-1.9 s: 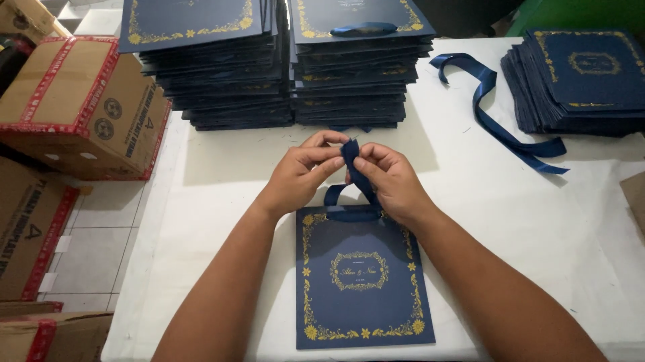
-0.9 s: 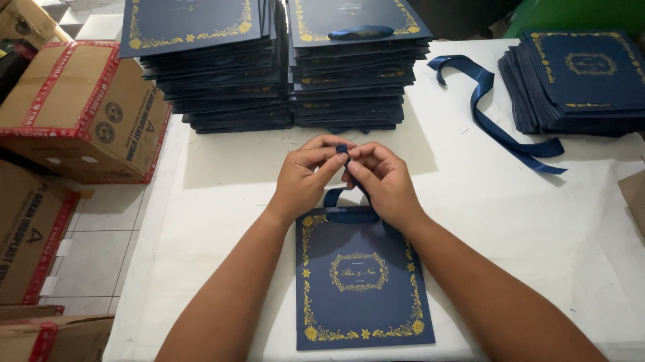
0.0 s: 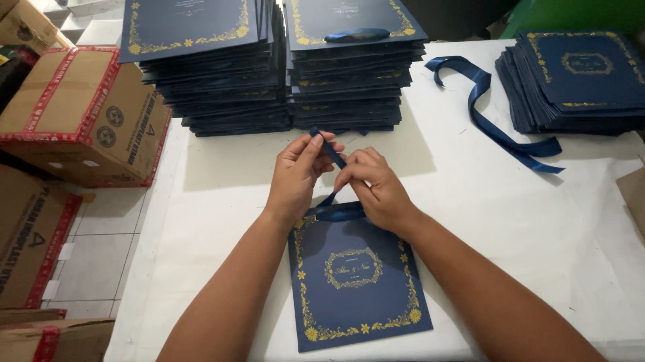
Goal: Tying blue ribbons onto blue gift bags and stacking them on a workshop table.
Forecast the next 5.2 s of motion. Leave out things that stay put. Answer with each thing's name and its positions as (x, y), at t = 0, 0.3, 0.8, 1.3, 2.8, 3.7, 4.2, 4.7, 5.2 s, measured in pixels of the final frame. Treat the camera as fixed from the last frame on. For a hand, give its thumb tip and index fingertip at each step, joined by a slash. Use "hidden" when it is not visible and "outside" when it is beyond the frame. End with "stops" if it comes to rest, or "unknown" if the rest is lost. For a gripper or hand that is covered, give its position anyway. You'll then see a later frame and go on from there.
navy gift bag with gold floral border: (358, 274) (363, 244) (354, 250) (352, 252) (359, 256) stops
blue satin ribbon: (338, 163) (342, 160) (333, 181) (332, 179) (345, 174) stops
left hand: (319, 139)/(333, 134) (315, 135)/(328, 132) (328, 177)/(314, 126) (320, 188)/(315, 131) (340, 173)/(337, 110) (352, 168)/(350, 158) (352, 173)/(351, 161) (350, 161)/(352, 158) (343, 163)/(349, 162)
right hand: (345, 170)/(337, 189) (354, 170)/(351, 176) (334, 176)/(328, 171) (334, 181)/(339, 186) (347, 172)/(342, 161) (358, 164)/(352, 160) (352, 169)/(350, 164) (358, 162)/(357, 161) (356, 171)/(355, 167)

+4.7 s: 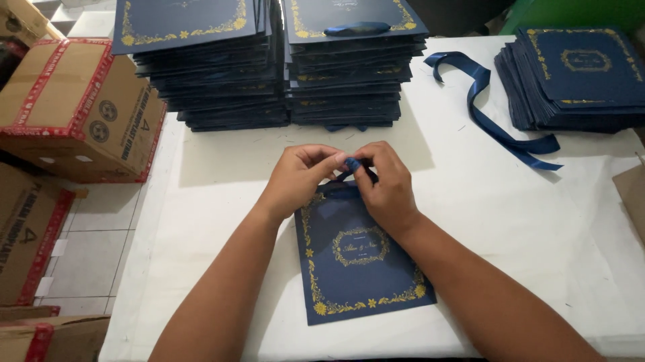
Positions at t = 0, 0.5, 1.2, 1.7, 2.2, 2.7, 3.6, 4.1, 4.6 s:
left hand: (349, 157)/(351, 154) (342, 160)/(348, 159) (338, 153)/(340, 153) (335, 149)/(336, 148) (353, 179)/(351, 148) (349, 177)/(356, 172) (353, 162)/(357, 160) (356, 167)/(360, 165) (354, 170)/(359, 169)
right hand: (357, 159)/(356, 157) (355, 167)/(354, 163) (347, 166)/(346, 161) (345, 170)/(343, 168) (350, 163)/(353, 159) (355, 164)/(356, 158) (362, 148)/(360, 152) (371, 142)/(368, 151) (355, 164)/(357, 158)

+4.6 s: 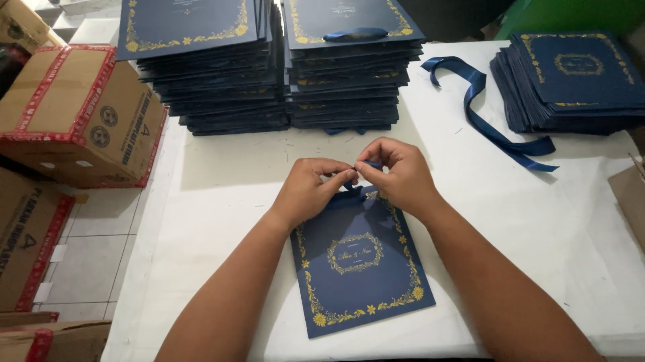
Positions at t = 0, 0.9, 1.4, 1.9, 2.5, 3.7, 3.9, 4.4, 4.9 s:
navy gift bag with gold floral border: (359, 257) (376, 250) (405, 321) (401, 321) (423, 315) (403, 243) (369, 253) (386, 251) (374, 257)
blue satin ribbon: (354, 179) (401, 152) (391, 315) (410, 336) (436, 314) hidden hidden hidden hidden
blue satin ribbon: (471, 115) (471, 115) (471, 115) (471, 115) (471, 115) (471, 115) (471, 115) (486, 132) (493, 132)
left hand: (354, 172)/(360, 170) (336, 210)/(338, 198) outside outside outside/(362, 351) (348, 201)/(336, 178) (338, 221)/(343, 186) (409, 254)/(399, 193) (386, 280)/(403, 223)
right hand: (356, 165)/(357, 160) (442, 107)/(456, 101) (430, 324)/(421, 280) outside/(422, 318) outside/(477, 305) (383, 312)/(381, 269) (402, 248)/(410, 227) (493, 140)/(496, 142) (494, 138)/(495, 136)

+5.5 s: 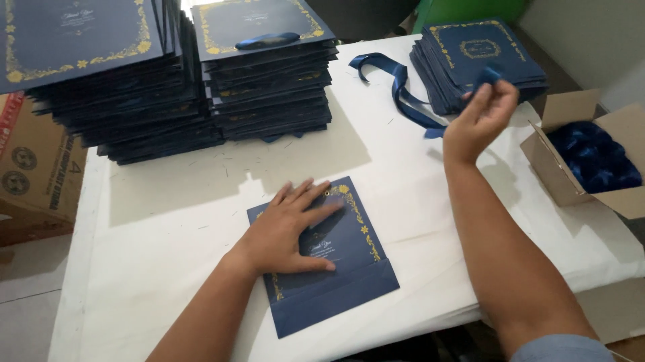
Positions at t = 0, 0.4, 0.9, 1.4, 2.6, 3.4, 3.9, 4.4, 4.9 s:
blue satin ribbon: (474, 90) (325, 199) (340, 184) (375, 175) (371, 177) (375, 183) (372, 192) stops
left hand: (337, 276)/(341, 205) (313, 223)/(315, 203) (306, 204)/(295, 213) (298, 189)/(290, 209) (303, 200)/(301, 197) (298, 194)/(302, 187) (296, 199)/(301, 192) (297, 201)/(303, 194) (296, 194)/(301, 182)
right hand: (487, 89)/(493, 87) (345, 183)/(337, 181) (369, 140)/(359, 118) (304, 205)/(300, 185) (309, 200)/(302, 190) (310, 193)/(309, 191) (311, 195)/(302, 194) (305, 195)/(311, 199) (306, 189)/(308, 190)

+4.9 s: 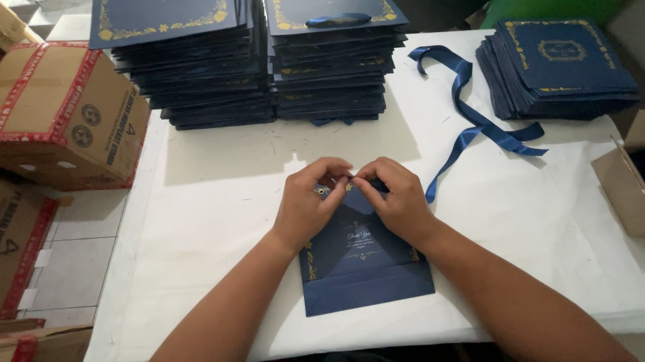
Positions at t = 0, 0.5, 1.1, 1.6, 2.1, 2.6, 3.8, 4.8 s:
navy gift bag with gold floral border: (363, 246) (363, 246) (364, 250) (354, 268) (355, 271) (354, 270) (352, 274) (344, 276)
blue satin ribbon: (432, 187) (435, 186) (444, 191) (452, 187) (451, 188) (450, 186) (445, 188) (351, 202)
left hand: (345, 180)/(352, 168) (352, 179)/(351, 178) (336, 203)/(335, 180) (337, 214)/(335, 206) (337, 204)/(356, 201) (340, 204)/(353, 198) (338, 205)/(347, 194) (354, 222)/(351, 195)
right hand: (354, 176)/(356, 178) (354, 175)/(353, 174) (357, 187)/(360, 189) (360, 198)/(364, 203) (354, 202)/(364, 207) (354, 205)/(358, 203) (345, 218)/(355, 208) (361, 199)/(342, 181)

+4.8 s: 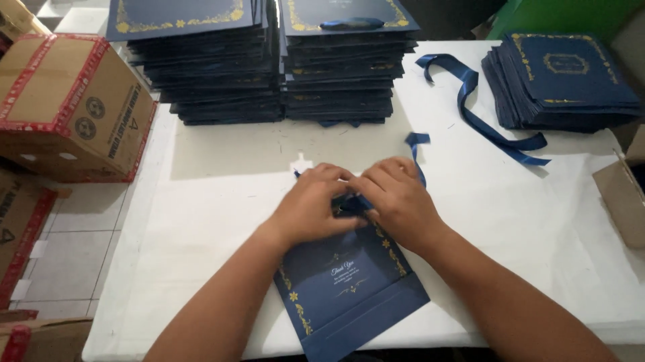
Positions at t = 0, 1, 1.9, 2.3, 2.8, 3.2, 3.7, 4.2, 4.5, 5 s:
blue satin ribbon: (358, 203) (307, 155) (360, 200) (348, 179) (397, 189) (357, 187) (360, 176) (414, 180) stops
left hand: (360, 223)/(358, 196) (311, 152)/(348, 125) (369, 187)/(374, 176) (343, 160)/(337, 131) (352, 175)/(340, 138) (338, 160)/(322, 125) (334, 157)/(336, 146) (342, 163)/(339, 164) (341, 167)/(344, 161) (337, 171)/(340, 162)
right hand: (367, 200)/(349, 182) (314, 191)/(318, 182) (354, 184)/(364, 140) (345, 176)/(362, 139) (330, 183)/(333, 144) (331, 185)/(338, 153) (343, 165)/(340, 165) (342, 169)/(343, 166) stops

